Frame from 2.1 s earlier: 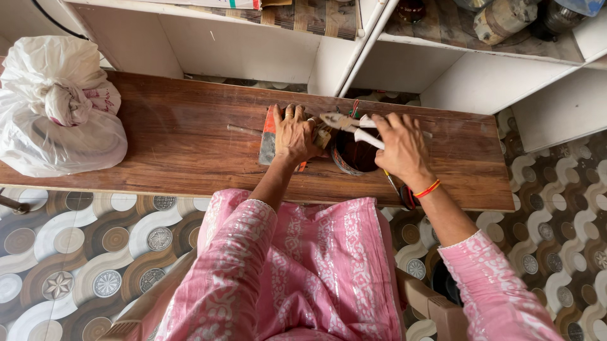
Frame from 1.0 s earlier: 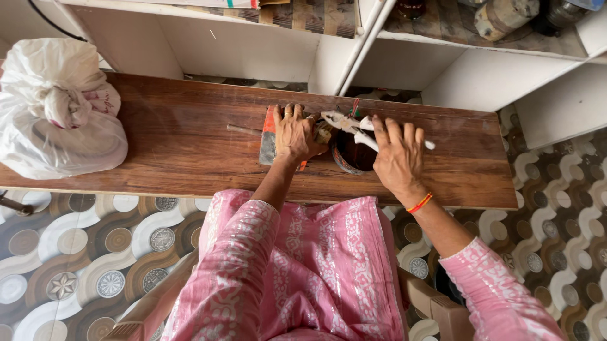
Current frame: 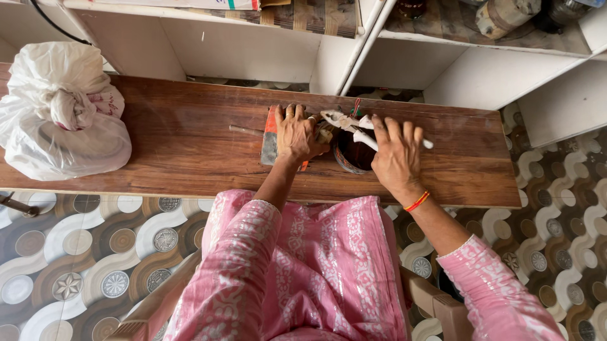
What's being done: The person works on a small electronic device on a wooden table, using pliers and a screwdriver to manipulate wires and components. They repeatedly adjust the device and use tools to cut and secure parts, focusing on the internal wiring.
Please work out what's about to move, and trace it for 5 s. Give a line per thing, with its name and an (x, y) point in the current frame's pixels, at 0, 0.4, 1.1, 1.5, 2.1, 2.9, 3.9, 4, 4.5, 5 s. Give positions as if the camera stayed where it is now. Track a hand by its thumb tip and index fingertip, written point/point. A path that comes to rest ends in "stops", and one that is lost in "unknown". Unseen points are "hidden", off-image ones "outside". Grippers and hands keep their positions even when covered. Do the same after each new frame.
white-handled pliers: (351, 125) (349, 137) (357, 136) (353, 128) (354, 131) (361, 134) (364, 136) (370, 122) (365, 135) (362, 140)
left hand: (325, 151)/(316, 119) (326, 150)/(318, 120) (335, 148)/(320, 127) (323, 114)/(314, 115) (339, 112)/(329, 111) (335, 112)/(323, 110) (333, 115)/(325, 112) stops
right hand: (380, 144)/(373, 121) (384, 146)/(372, 122) (392, 153)/(382, 125) (385, 142)/(373, 113) (378, 139)/(370, 117) (394, 145)/(384, 121) (397, 147)/(386, 123) (399, 145)/(395, 120) (399, 146)/(389, 124) (396, 156)/(386, 131)

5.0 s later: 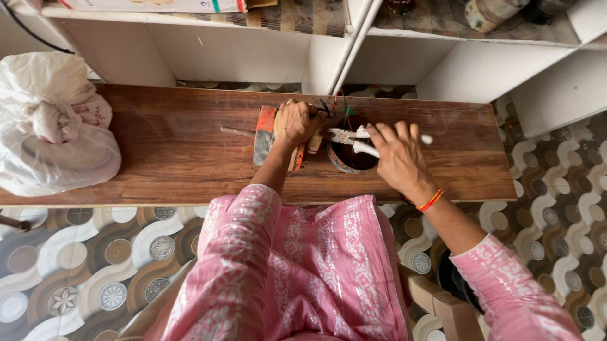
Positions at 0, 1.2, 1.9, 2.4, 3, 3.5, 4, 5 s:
white-handled pliers: (354, 138) (389, 152) stops
left hand: (325, 116)/(315, 115) (330, 134)/(315, 118) (330, 111)/(317, 116) (329, 114)/(318, 117) (322, 113)/(316, 119) (324, 116)/(318, 117) (317, 140)/(315, 117) (306, 168)/(316, 124)
right hand: (388, 152)/(377, 127) (332, 145)/(335, 137) (317, 124)/(312, 136) (312, 127)/(310, 135) (313, 128)/(312, 135) (315, 135)/(314, 138) stops

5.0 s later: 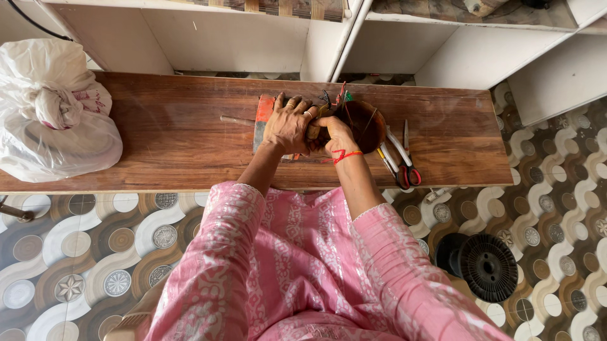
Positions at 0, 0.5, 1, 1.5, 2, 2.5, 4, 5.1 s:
white-handled pliers: (388, 136) (388, 136) (388, 136) (388, 136) (388, 136) (388, 136) (374, 90) (347, 111)
left hand: (306, 154)/(316, 110) (306, 154)/(316, 110) (319, 150)/(316, 107) (319, 130)/(316, 108) (320, 129)/(314, 112) (319, 132)/(313, 109) (318, 137)/(310, 104) (316, 138)/(307, 102)
right hand: (314, 120)/(313, 123) (313, 118)/(313, 119) (315, 116)/(313, 118) (314, 116)/(313, 118) (315, 113)/(314, 117) (314, 114)/(314, 117) (408, 130)/(399, 113) (386, 138)/(383, 125)

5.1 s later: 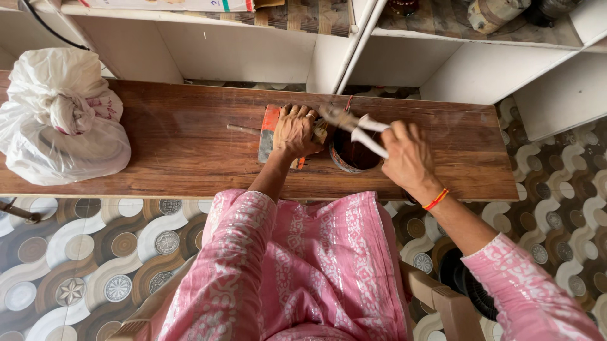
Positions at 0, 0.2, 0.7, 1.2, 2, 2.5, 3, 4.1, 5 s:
white-handled pliers: (353, 125) (350, 127) (345, 133) (347, 119) (345, 138) (351, 123) (346, 142) (356, 138) (367, 128)
left hand: (321, 150)/(313, 114) (321, 149)/(314, 114) (321, 149)/(313, 114) (319, 147)/(305, 87) (319, 147)/(302, 88) (319, 150)/(304, 91) (321, 149)/(306, 93) (320, 149)/(313, 124) (320, 145)/(312, 125)
right hand: (391, 152)/(388, 139) (390, 150)/(389, 140) (386, 146)/(385, 142) (382, 139)/(384, 136) (381, 148)/(386, 145) (386, 143)/(389, 140) (384, 152)/(386, 148) (395, 160)/(394, 143) (396, 164)/(400, 149)

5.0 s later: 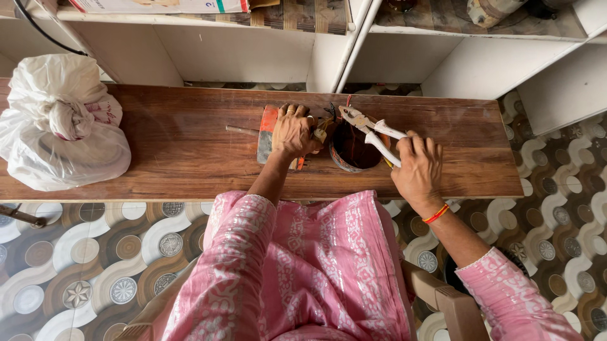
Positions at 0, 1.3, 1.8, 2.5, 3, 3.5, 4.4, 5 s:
white-handled pliers: (367, 126) (346, 169) (413, 110) (395, 144) stops
left hand: (320, 145)/(312, 124) (326, 133)/(318, 125) (326, 134)/(318, 124) (327, 135)/(317, 125) (328, 136)/(318, 125) (329, 133)/(319, 125) (329, 130)/(319, 123) (314, 129)/(312, 108)
right hand: (397, 161)/(400, 147) (387, 167)/(384, 162) (421, 143)/(427, 131) (397, 157)/(403, 144) (345, 137)/(347, 134) (340, 138)/(351, 131) (325, 155)/(319, 162) (328, 125)/(319, 141)

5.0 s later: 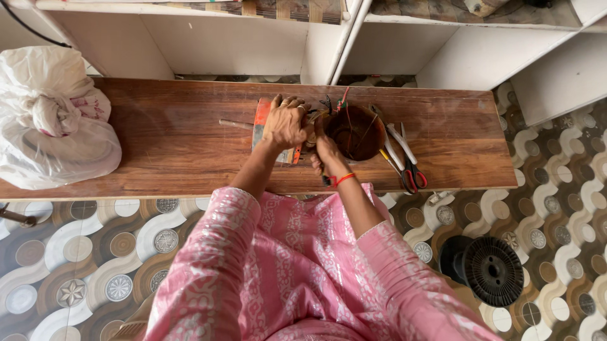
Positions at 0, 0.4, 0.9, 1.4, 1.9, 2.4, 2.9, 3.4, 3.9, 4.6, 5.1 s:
black-handled screwdriver: (322, 170) (334, 169) (334, 168) (335, 169) (330, 155) (330, 148) (329, 146) (328, 145) (338, 134) (331, 165) (332, 165)
left hand: (310, 123)/(307, 102) (312, 163)/(310, 109) (315, 164)/(306, 104) (325, 134)/(317, 117) (325, 127)/(317, 117) (322, 124)/(312, 115) (322, 123)/(316, 113) (322, 125)/(314, 115) (324, 121)/(313, 116) (323, 120)/(314, 114) (318, 115)/(313, 95)
right hand: (324, 119)/(314, 135) (319, 116)/(316, 151) (320, 118)/(315, 150) (337, 123)/(325, 160) (320, 156)/(329, 156) (323, 151)/(334, 121) (320, 149)/(330, 120) (315, 144)/(326, 123) (342, 133)/(343, 136) (323, 146)/(323, 149) (321, 120)/(316, 150)

